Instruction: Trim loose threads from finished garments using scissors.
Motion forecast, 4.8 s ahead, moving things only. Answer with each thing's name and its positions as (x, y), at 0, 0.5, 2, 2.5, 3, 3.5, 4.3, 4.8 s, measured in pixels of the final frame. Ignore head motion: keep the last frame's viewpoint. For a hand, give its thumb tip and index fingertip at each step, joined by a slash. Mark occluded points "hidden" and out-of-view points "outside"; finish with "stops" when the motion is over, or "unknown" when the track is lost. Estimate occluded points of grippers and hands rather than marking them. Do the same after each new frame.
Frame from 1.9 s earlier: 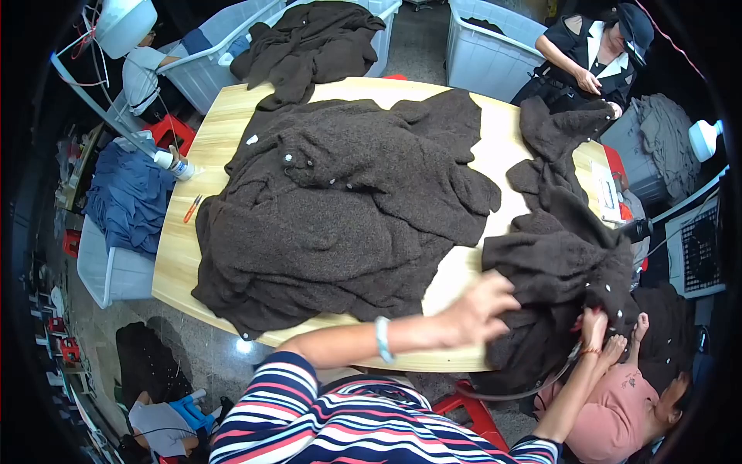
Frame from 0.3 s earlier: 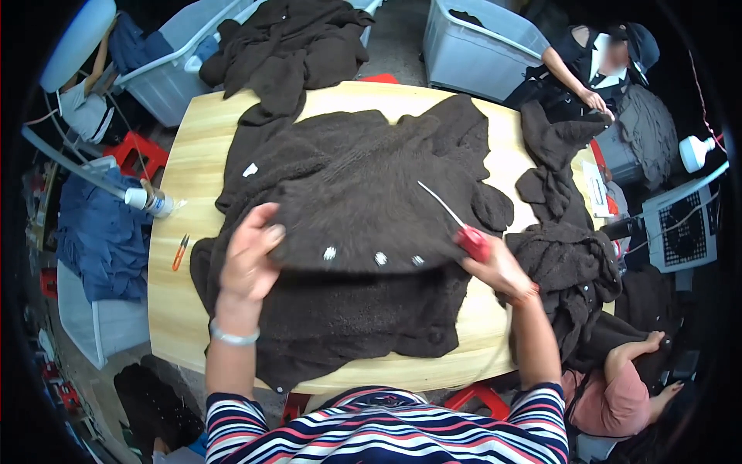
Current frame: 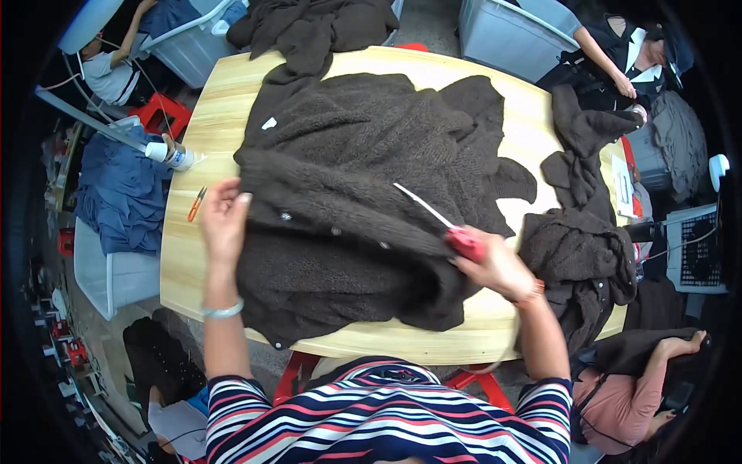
red-handled tool with long metal tip: (450, 229) (444, 271) (394, 281) (385, 273) (397, 271) (398, 276) (418, 241) (405, 258)
left hand: (249, 202)/(240, 180) (372, 236)/(370, 226) (337, 245)/(336, 242) (316, 231)/(314, 217) (336, 236)/(333, 224) (302, 222)/(291, 208) (259, 166)/(264, 164) (294, 186)/(297, 179)
right hand: (461, 262)/(456, 240) (451, 288)/(453, 270) (409, 300)/(420, 293) (401, 292)/(403, 279) (407, 289)/(413, 278) (407, 296)/(410, 282) (416, 267)/(422, 242) (410, 280)/(411, 260)

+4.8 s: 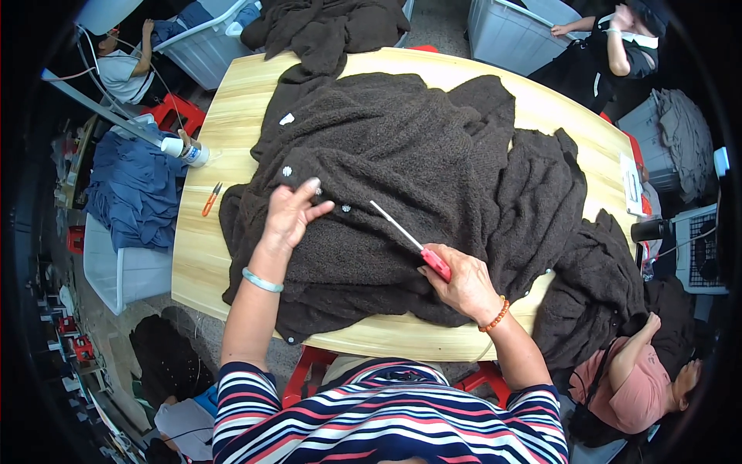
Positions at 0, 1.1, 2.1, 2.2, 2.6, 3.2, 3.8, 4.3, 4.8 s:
red-handled tool with long metal tip: (421, 248) (412, 244) (466, 222) (453, 195) (469, 193) (507, 289) (446, 243) (452, 225) (469, 207)
dark brown buttoned knit cardigan: (383, 188) (380, 192) (399, 203) (403, 206) (436, 208) (455, 215) (459, 210) (462, 202) (465, 196)
left hand: (309, 177)/(312, 171) (333, 205)/(343, 203) (381, 316)/(377, 303) (370, 284)/(356, 258) (384, 264)/(379, 255) (402, 183)/(390, 175) (392, 183)/(394, 176) (404, 182)/(406, 179) (421, 148)/(420, 143)
right hand: (426, 270)/(427, 250) (417, 267)/(422, 253) (463, 245)/(469, 225) (448, 226)/(458, 200) (477, 225)/(478, 198) (506, 309)/(514, 289) (452, 265)/(458, 252) (457, 248)/(465, 239) (472, 229)/(479, 223)

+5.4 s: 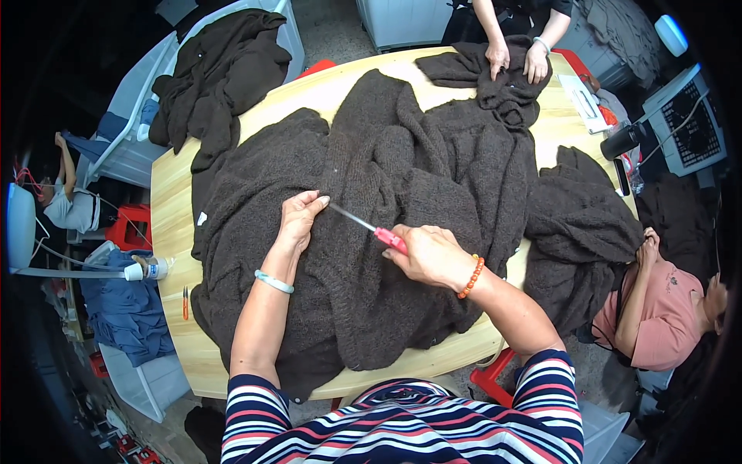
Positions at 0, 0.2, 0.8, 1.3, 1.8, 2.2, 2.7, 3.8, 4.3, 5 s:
red-handled tool with long metal tip: (376, 231) (393, 217) (377, 206) (435, 226) (497, 311) (457, 352) hidden (544, 300) (442, 321) (389, 291)
dark brown buttoned knit cardigan: (388, 218) (391, 215) (392, 215) (383, 224) (404, 238) (443, 295) (576, 286) (583, 233) (583, 233) hidden
dark brown buttoned knit cardigan: hidden hidden hidden hidden hidden (369, 281) (369, 281) (459, 258) (338, 283) (326, 282)
left hand: (327, 198)/(326, 194) (335, 169)/(331, 163) (339, 178)/(340, 176) (349, 224)/(332, 207) (407, 341)/(402, 299) (394, 404)/(401, 389) (546, 402)/(582, 388) (347, 311)/(367, 263) (329, 308)/(318, 277) (267, 305)/(253, 286)
right hand: (390, 253)/(400, 243) (403, 241)/(411, 228) (392, 223)/(401, 216) (440, 251)/(449, 241) (496, 328)/(503, 324) (467, 369)/(469, 357) (600, 269)/(613, 249) (542, 319)/(548, 295) (453, 337)/(444, 311) (396, 310)/(394, 289)

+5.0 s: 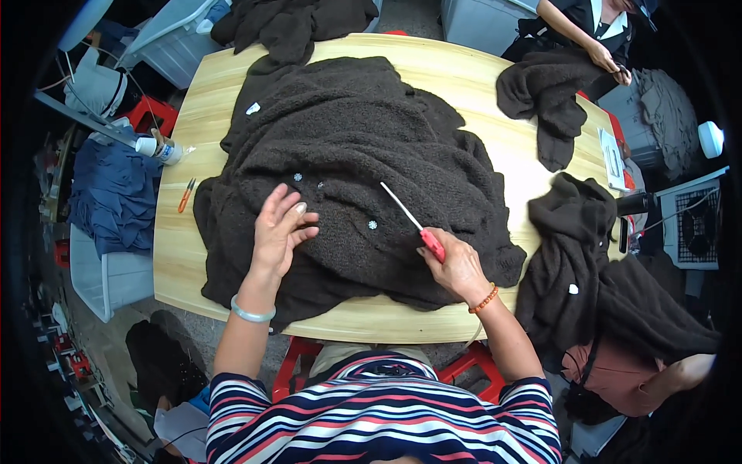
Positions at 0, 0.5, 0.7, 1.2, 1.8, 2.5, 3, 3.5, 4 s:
red-handled tool with long metal tip: (422, 231) (444, 215) (412, 233) (400, 223) (381, 230) (436, 253) (441, 258) (444, 280) (415, 258)
dark brown buttoned knit cardigan: (365, 203) (372, 202) (375, 204) (377, 201) (385, 193) (390, 203) (397, 206) (394, 207) (383, 203)
left hand: (298, 205)/(284, 186) (328, 178)/(320, 173) (335, 183)/(331, 177) (304, 168)/(309, 160) (319, 172)/(321, 177) (356, 207)/(357, 196) (385, 222)/(385, 218) (388, 229)/(384, 215) (302, 197)/(310, 185)
right hand: (423, 251)/(426, 231) (441, 234)/(446, 215) (418, 254)/(418, 234) (409, 245)/(411, 232) (398, 250)/(403, 239) (444, 273)/(448, 258) (448, 278)/(452, 268) (453, 296)/(461, 288) (429, 275)/(436, 265)

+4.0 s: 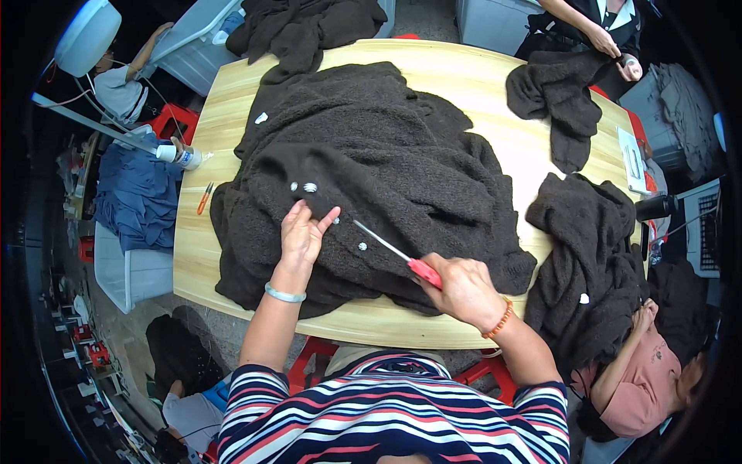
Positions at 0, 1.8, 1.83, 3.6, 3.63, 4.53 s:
red-handled tool with long metal tip: (409, 261) (408, 279) (408, 279) (440, 304) (440, 305) (458, 223)
dark brown buttoned knit cardigan: (383, 206) (393, 198) (393, 198) (394, 204) (396, 205) (380, 175)
left hand: (306, 200)/(315, 189) (296, 173)/(292, 159) (297, 173)/(293, 157) (287, 255)/(311, 234) (287, 256)/(310, 234) (362, 221)/(359, 187)
right hand: (424, 279)/(431, 270) (416, 298)/(415, 277) (416, 299)/(415, 278) (451, 314)/(452, 307) (453, 315)/(453, 308) (455, 245)/(460, 229)

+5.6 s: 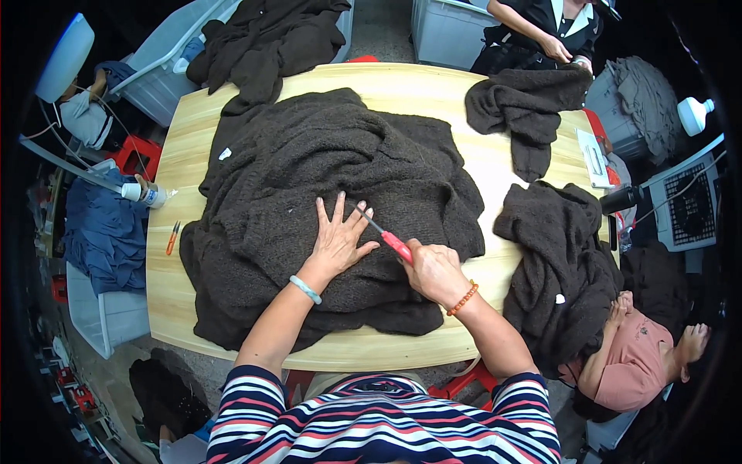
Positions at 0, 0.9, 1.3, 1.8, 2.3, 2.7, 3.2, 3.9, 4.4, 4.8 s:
red-handled tool with long metal tip: (384, 234) (370, 232) (372, 242) (356, 251) (344, 235) (346, 229) (342, 235) (345, 250) (316, 245) (320, 261)
dark brown buttoned knit cardigan: (354, 209) (369, 203) (361, 209) (352, 208) (347, 205) (351, 205) (351, 207) (342, 205) stops
left hand: (374, 245)/(369, 211) (363, 245)/(360, 211) (352, 233)/(351, 209) (308, 207)/(304, 196) (308, 196)/(305, 205) (307, 198)/(307, 202) (306, 200)/(306, 202) (274, 220)/(267, 206) (275, 220)/(278, 219) (268, 215)/(271, 215)
right hand: (402, 258)/(412, 253) (382, 258)/(393, 254) (393, 268)/(398, 259) (379, 272)/(384, 266) (362, 265)/(371, 259) (360, 262)/(369, 255) (364, 259)/(372, 254) (367, 274)/(369, 262) (337, 276)/(345, 267) (345, 283)/(347, 270)

